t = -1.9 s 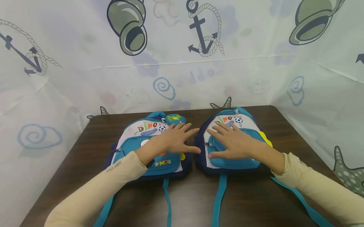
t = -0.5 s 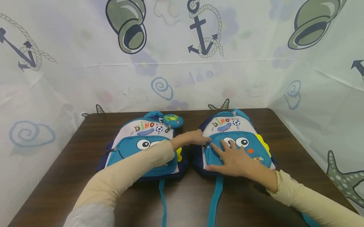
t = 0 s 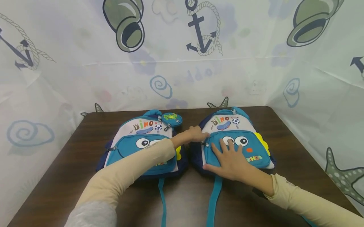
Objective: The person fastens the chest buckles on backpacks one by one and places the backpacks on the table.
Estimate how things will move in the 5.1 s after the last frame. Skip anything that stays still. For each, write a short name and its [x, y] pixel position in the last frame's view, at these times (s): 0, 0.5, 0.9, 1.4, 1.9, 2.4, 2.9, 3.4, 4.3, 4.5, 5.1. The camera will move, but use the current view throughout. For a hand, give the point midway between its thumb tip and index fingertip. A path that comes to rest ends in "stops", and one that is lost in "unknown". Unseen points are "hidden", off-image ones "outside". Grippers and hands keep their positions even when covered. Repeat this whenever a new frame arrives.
blue dinosaur backpack: [233, 143] [233, 142] [234, 140] [231, 129] [229, 119] [223, 120] [221, 123] [214, 131] [225, 126] [228, 126] [230, 125]
left hand: [199, 132] [195, 127] [200, 124] [207, 102] [228, 90] [234, 92] [225, 93] [211, 95] [222, 143] [227, 145] [228, 141]
right hand: [203, 155] [205, 152] [206, 149] [213, 128] [227, 108] [230, 108] [232, 90] [191, 88] [199, 110] [202, 111] [212, 111]

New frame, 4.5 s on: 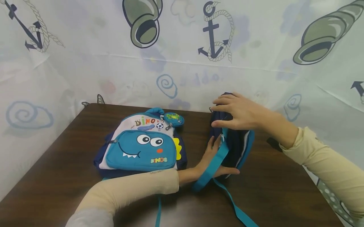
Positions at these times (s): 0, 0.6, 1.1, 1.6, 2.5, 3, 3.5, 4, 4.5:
blue dinosaur backpack: [232, 135] [234, 135] [240, 136] [241, 140] [223, 141] [222, 142] [223, 143] stops
left hand: [228, 152] [228, 149] [225, 148] [226, 151] [213, 153] [209, 152] [212, 146] [211, 148] [209, 132]
right hand: [208, 117] [218, 118] [237, 138] [242, 144] [234, 153] [230, 157] [238, 146] [217, 150] [228, 137]

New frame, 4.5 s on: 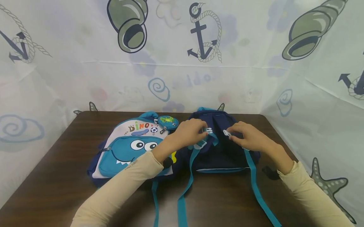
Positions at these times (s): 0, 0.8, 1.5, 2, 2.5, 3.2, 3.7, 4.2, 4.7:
left hand: [203, 131] [205, 124] [209, 125] [211, 125] [214, 126] [213, 132] [185, 137] unknown
right hand: [223, 135] [225, 124] [221, 125] [220, 126] [219, 128] [217, 133] [206, 133] [185, 137] [164, 141]

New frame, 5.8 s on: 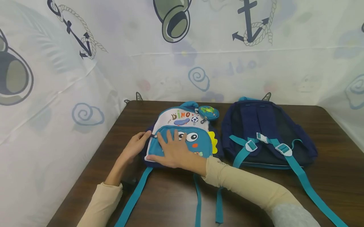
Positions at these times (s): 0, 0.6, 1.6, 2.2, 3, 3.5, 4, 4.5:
blue dinosaur backpack with round pouch: [181, 137] [182, 130] [178, 120] [173, 122] [191, 122] [196, 124] [186, 132] [182, 135]
left hand: [145, 133] [143, 115] [175, 86] [164, 91] [180, 138] [178, 139] [167, 145] [166, 149]
right hand: [149, 144] [152, 128] [183, 100] [139, 89] [176, 109] [193, 113] [196, 137] [196, 149]

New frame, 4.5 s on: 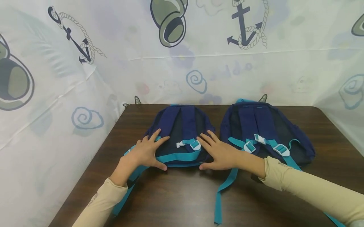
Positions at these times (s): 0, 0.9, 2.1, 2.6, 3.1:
left hand: [164, 151] [137, 152] [152, 114] [169, 130] [174, 133]
right hand: [194, 151] [177, 144] [183, 133] [184, 131] [182, 134]

